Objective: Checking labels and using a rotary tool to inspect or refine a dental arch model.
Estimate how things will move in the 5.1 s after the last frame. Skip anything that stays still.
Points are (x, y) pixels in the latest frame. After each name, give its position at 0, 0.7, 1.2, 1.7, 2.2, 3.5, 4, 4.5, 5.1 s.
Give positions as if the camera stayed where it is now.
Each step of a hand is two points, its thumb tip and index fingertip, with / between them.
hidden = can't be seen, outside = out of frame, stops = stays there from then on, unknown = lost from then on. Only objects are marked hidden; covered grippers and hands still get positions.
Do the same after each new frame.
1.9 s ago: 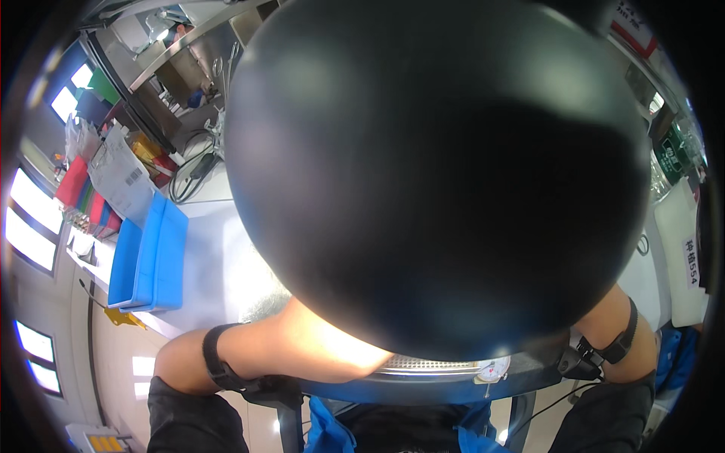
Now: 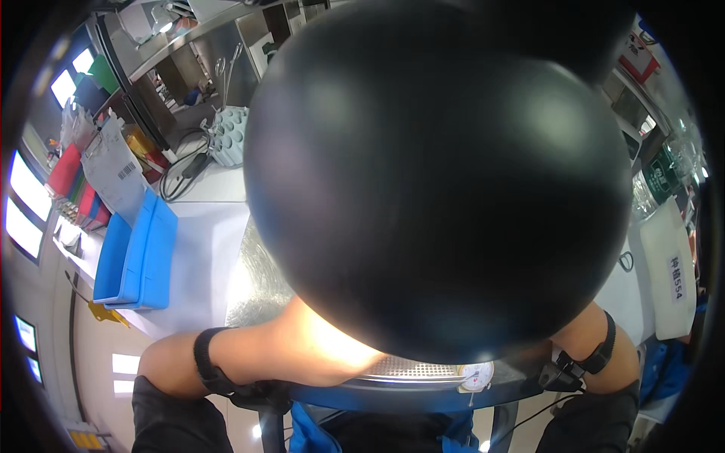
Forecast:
left hand: (382, 339)/(402, 327) (404, 341)/(419, 325) (387, 337)/(405, 331) (379, 340)/(395, 334) (386, 343)/(409, 330) (378, 338)/(398, 331) (379, 338)/(394, 338) (373, 337)/(389, 340) (414, 345)/(438, 346)
right hand: (471, 321)/(486, 299) (467, 331)/(484, 279) (465, 331)/(479, 282) (472, 326)/(483, 287) (466, 324)/(487, 285) (470, 327)/(478, 292) (468, 335)/(486, 284) (468, 336)/(485, 284) (470, 331)/(478, 293)

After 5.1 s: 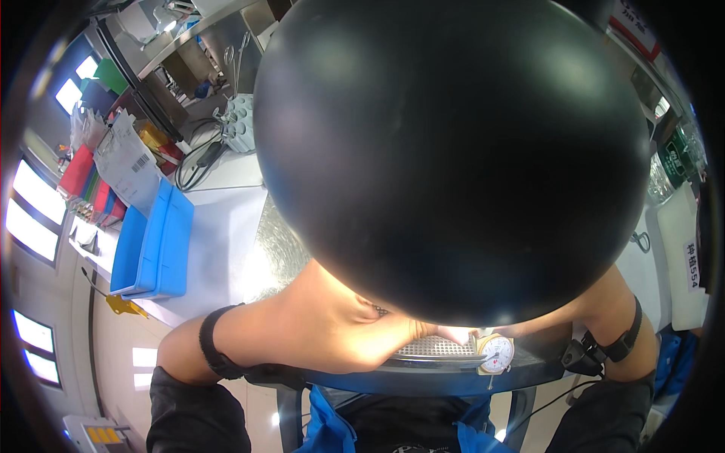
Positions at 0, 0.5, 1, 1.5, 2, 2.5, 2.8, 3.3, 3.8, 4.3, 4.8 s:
left hand: (432, 321)/(458, 321) (420, 315)/(449, 312) (422, 317)/(444, 309) (405, 316)/(421, 310) (399, 319)/(424, 313) (391, 330)/(415, 321) (397, 313)/(414, 306) (391, 320)/(411, 317) (407, 310)/(421, 301) (420, 326)/(437, 308) (415, 327)/(436, 311)
right hand: (490, 308)/(497, 266) (481, 310)/(494, 265) (475, 327)/(507, 274) (478, 322)/(504, 274) (480, 323)/(497, 268) (479, 317)/(502, 267) (488, 313)/(496, 269) (477, 317)/(534, 291) (484, 316)/(496, 280) (486, 310)/(496, 277) (486, 309)/(498, 270)

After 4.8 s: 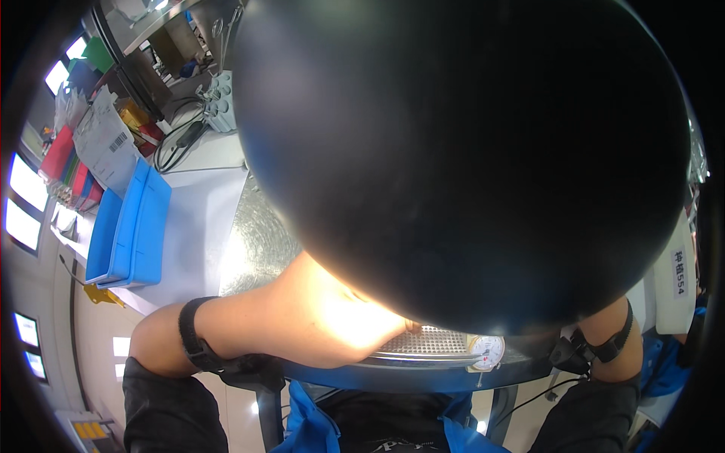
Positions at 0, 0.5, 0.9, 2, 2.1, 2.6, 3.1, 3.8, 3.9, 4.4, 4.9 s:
left hand: (403, 321)/(426, 306) (411, 316)/(425, 307) (411, 310)/(424, 308) (379, 300)/(388, 303) (382, 304)/(390, 308) (372, 311)/(386, 306) (397, 311)/(411, 299) (394, 306)/(411, 302) (388, 302)/(405, 299) (392, 313)/(415, 307) (407, 307)/(425, 297)
right hand: (479, 304)/(493, 264) (483, 306)/(494, 267) (482, 316)/(489, 278) (487, 287)/(501, 267) (496, 293)/(513, 284) (482, 283)/(502, 254) (479, 301)/(490, 260) (481, 302)/(490, 266) (479, 301)/(486, 265) (478, 305)/(487, 270) (483, 309)/(494, 268)

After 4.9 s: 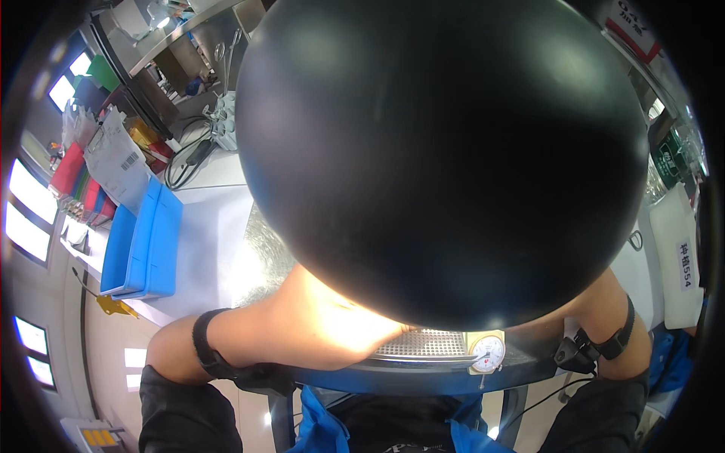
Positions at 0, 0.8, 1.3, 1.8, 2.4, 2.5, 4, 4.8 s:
rotary dental handpiece: hidden (479, 332) (467, 330) hidden hidden hidden hidden (457, 346)
left hand: (405, 312)/(420, 302) (432, 336)/(454, 315) (412, 322)/(430, 315) (398, 318)/(411, 314) (401, 302)/(424, 307) (399, 302)/(424, 307) (396, 326)/(417, 336) (391, 321)/(408, 327)
right hand: (477, 311)/(484, 271) (476, 315)/(484, 274) (465, 307)/(481, 263) (456, 316)/(504, 276) (473, 295)/(488, 272) (473, 293)/(487, 273) (460, 335)/(461, 296) (456, 330)/(457, 299)

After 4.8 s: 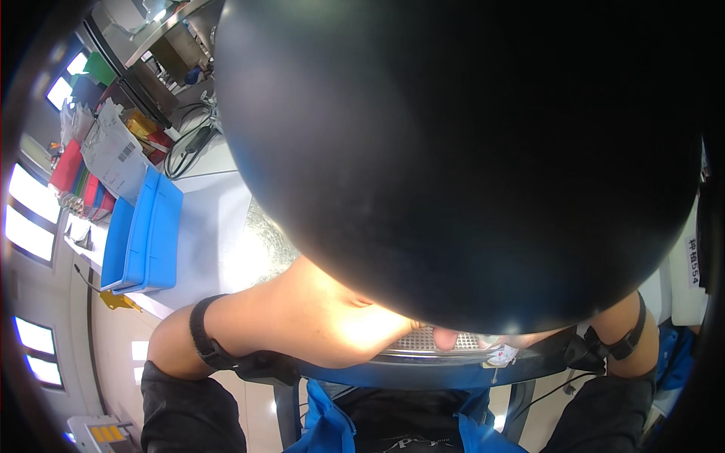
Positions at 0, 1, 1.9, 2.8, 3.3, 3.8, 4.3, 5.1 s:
rotary dental handpiece: (489, 340) hidden (501, 332) (493, 340) (485, 326) (478, 313) (470, 300) (465, 305)
pink and white dental arch model: hidden hidden (466, 332) (470, 337) (467, 340) (470, 341) (412, 312) (412, 309)
left hand: (418, 311)/(437, 318) (402, 303)/(420, 293) (439, 323)/(466, 308) (438, 341)/(461, 330) (448, 348)/(468, 329) (433, 332)/(460, 315) (404, 276)/(411, 239) (408, 326)/(431, 286)
right hand: (488, 322)/(493, 288) (499, 309)/(515, 273) (481, 314)/(494, 275) (491, 305)/(500, 273) (491, 307)/(498, 273) (487, 311)/(505, 278) (464, 317)/(495, 273) (455, 323)/(482, 262)

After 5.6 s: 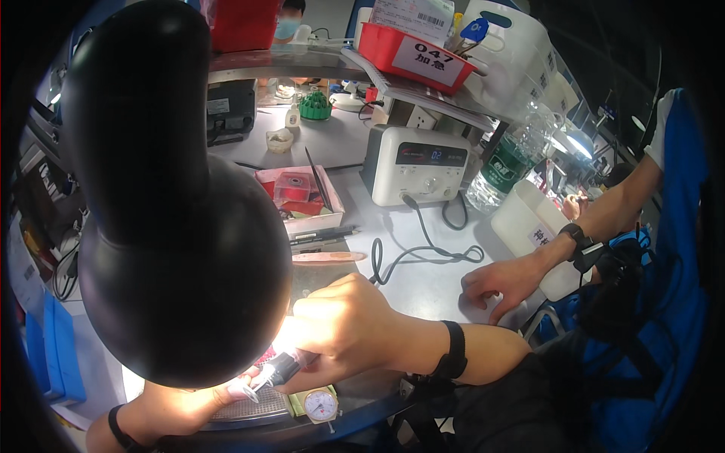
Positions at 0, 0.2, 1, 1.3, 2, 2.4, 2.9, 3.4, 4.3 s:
rotary dental handpiece: (280, 369) (277, 370) (254, 349) (259, 350) (247, 346) (242, 345) (230, 311) (249, 293) (282, 263)
pink and white dental arch model: (244, 383) (241, 384) (220, 355) (217, 359) (193, 343) (190, 344) hidden hidden hidden
left hand: (247, 391)/(253, 361) (244, 392)/(249, 363) (219, 360)/(220, 347) (207, 361)/(216, 342) (195, 346)/(207, 332) (191, 338)/(200, 324) (205, 304)/(214, 287) (219, 258)/(229, 240) (218, 244)/(228, 226)
right hand: (279, 381)/(296, 341) (280, 380)/(295, 341) (267, 363)/(301, 335) (263, 366)/(297, 336) (260, 357)/(293, 330) (258, 361)/(282, 335) (245, 331)/(270, 307) (258, 290)/(268, 264) (267, 282)/(291, 262)

